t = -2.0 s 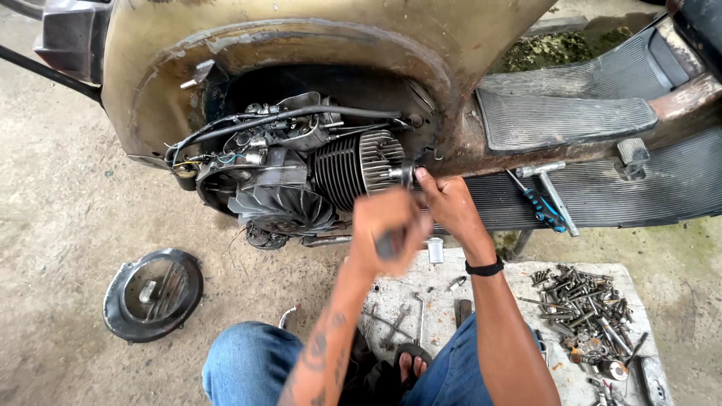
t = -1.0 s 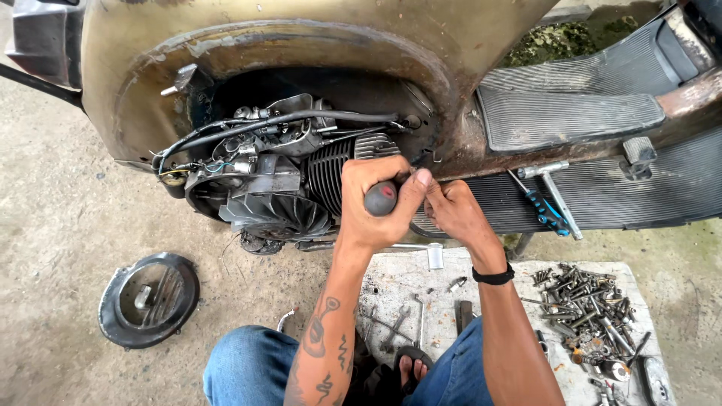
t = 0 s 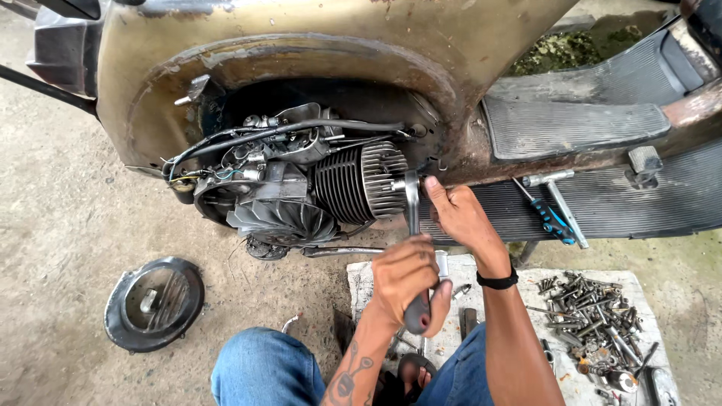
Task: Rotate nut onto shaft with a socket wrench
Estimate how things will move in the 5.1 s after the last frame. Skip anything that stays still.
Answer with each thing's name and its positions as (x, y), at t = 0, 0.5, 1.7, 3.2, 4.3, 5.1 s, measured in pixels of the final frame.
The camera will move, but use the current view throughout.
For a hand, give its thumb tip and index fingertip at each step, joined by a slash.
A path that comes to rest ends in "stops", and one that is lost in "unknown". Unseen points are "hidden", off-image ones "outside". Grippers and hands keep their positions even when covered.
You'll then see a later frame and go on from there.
left hand: (447, 283)/(437, 290) (440, 279)/(429, 281) (451, 275)/(436, 285) (452, 286)/(441, 292) (440, 298)/(431, 298) (443, 302)/(433, 283)
right hand: (426, 178)/(456, 219) (433, 179)/(440, 225) (430, 180)/(446, 231) (416, 187)/(436, 214) (409, 192)/(412, 188) (410, 200)/(416, 188)

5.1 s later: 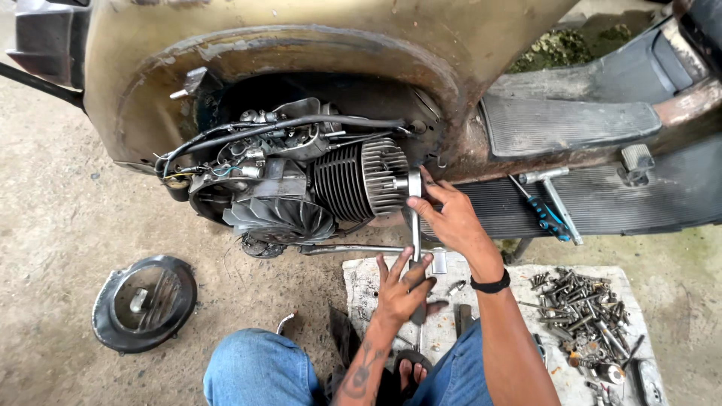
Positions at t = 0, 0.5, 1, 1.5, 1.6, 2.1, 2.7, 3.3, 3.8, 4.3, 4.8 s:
left hand: (446, 299)/(435, 281) (459, 306)/(438, 297) (461, 303)/(440, 298) (461, 300)/(440, 297) (455, 300)/(437, 295) (447, 294)/(436, 279) (453, 280)/(447, 284) (443, 288)/(437, 283) (436, 281)/(434, 282) (443, 292)/(435, 293) (444, 295)/(435, 295)
right hand: (413, 197)/(417, 186) (409, 179)/(415, 180) (407, 173)/(410, 184) (410, 173)/(410, 197) (410, 174)/(412, 187) (410, 177)/(412, 171) (408, 177)/(414, 169) (409, 181)/(413, 166) (406, 181)/(413, 169) (407, 173)/(413, 167) (409, 172)/(415, 172)

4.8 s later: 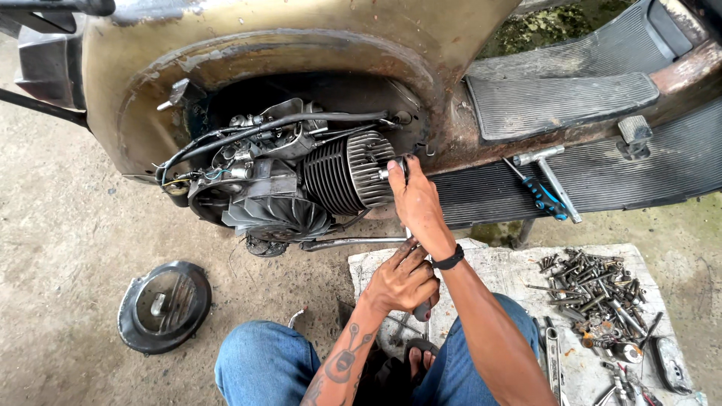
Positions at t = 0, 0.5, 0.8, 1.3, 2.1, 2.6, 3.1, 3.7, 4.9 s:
left hand: (435, 283)/(428, 283) (433, 277)/(429, 279) (439, 280)/(431, 282) (433, 267)/(431, 264) (421, 176)/(410, 165) (421, 158)/(400, 172) stops
right hand: (391, 164)/(401, 165) (392, 167)/(401, 165) (389, 165)/(400, 167) (393, 166)/(401, 156) (403, 199)/(414, 183) (411, 247)/(407, 266) stops

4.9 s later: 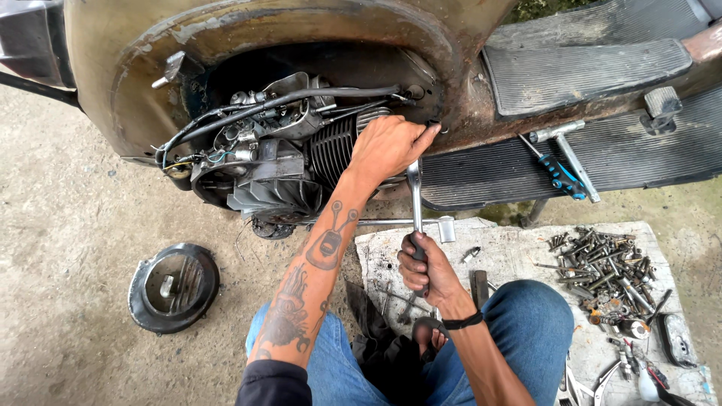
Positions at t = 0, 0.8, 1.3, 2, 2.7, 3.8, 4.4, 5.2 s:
ratchet socket wrench with black and red grip: (416, 212) (419, 214) (443, 209) (407, 319) (415, 329) (417, 308) (417, 321) (425, 344)
small chrome socket: hidden hidden hidden (389, 255) (389, 255) (389, 255) (392, 258) (391, 276)
left hand: (435, 129)/(407, 151) (406, 235)/(409, 223) (437, 230)/(442, 225) (389, 280)/(404, 282) (408, 286)/(416, 296) (400, 270)/(392, 253) (393, 264)/(397, 254) (410, 294)/(409, 283)
right hand: (415, 230)/(410, 250) (407, 165)/(422, 150) (433, 152)/(441, 137) (418, 293)/(410, 275) (425, 306)/(421, 296) (423, 297)/(418, 281) (435, 287)/(425, 272) (440, 291)/(417, 278)

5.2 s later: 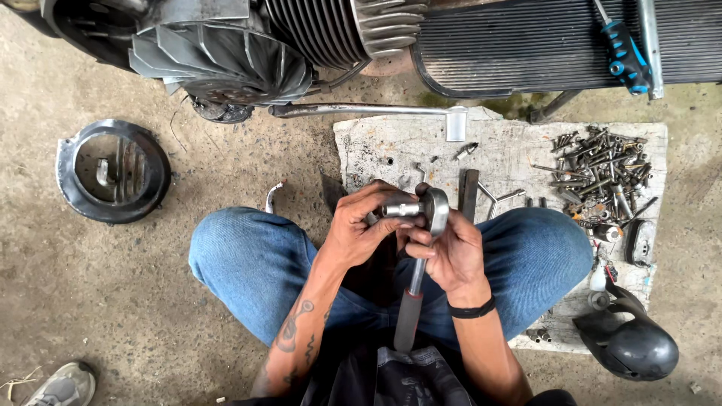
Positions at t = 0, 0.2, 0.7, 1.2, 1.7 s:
ratchet socket wrench with black and red grip: (420, 268) (423, 258) (445, 239) (455, 229) (445, 246)
small chrome socket: (397, 210) (404, 211) (483, 179) (494, 157) (441, 203)
left hand: (413, 221)/(413, 205) (419, 220)/(419, 203) (479, 194)/(480, 173) (461, 159)/(469, 129) (457, 193)/(459, 166)
right hand: (445, 209)/(417, 191) (447, 202)/(421, 182) (483, 180)/(456, 162) (490, 162)/(462, 146) (470, 174)/(439, 164)

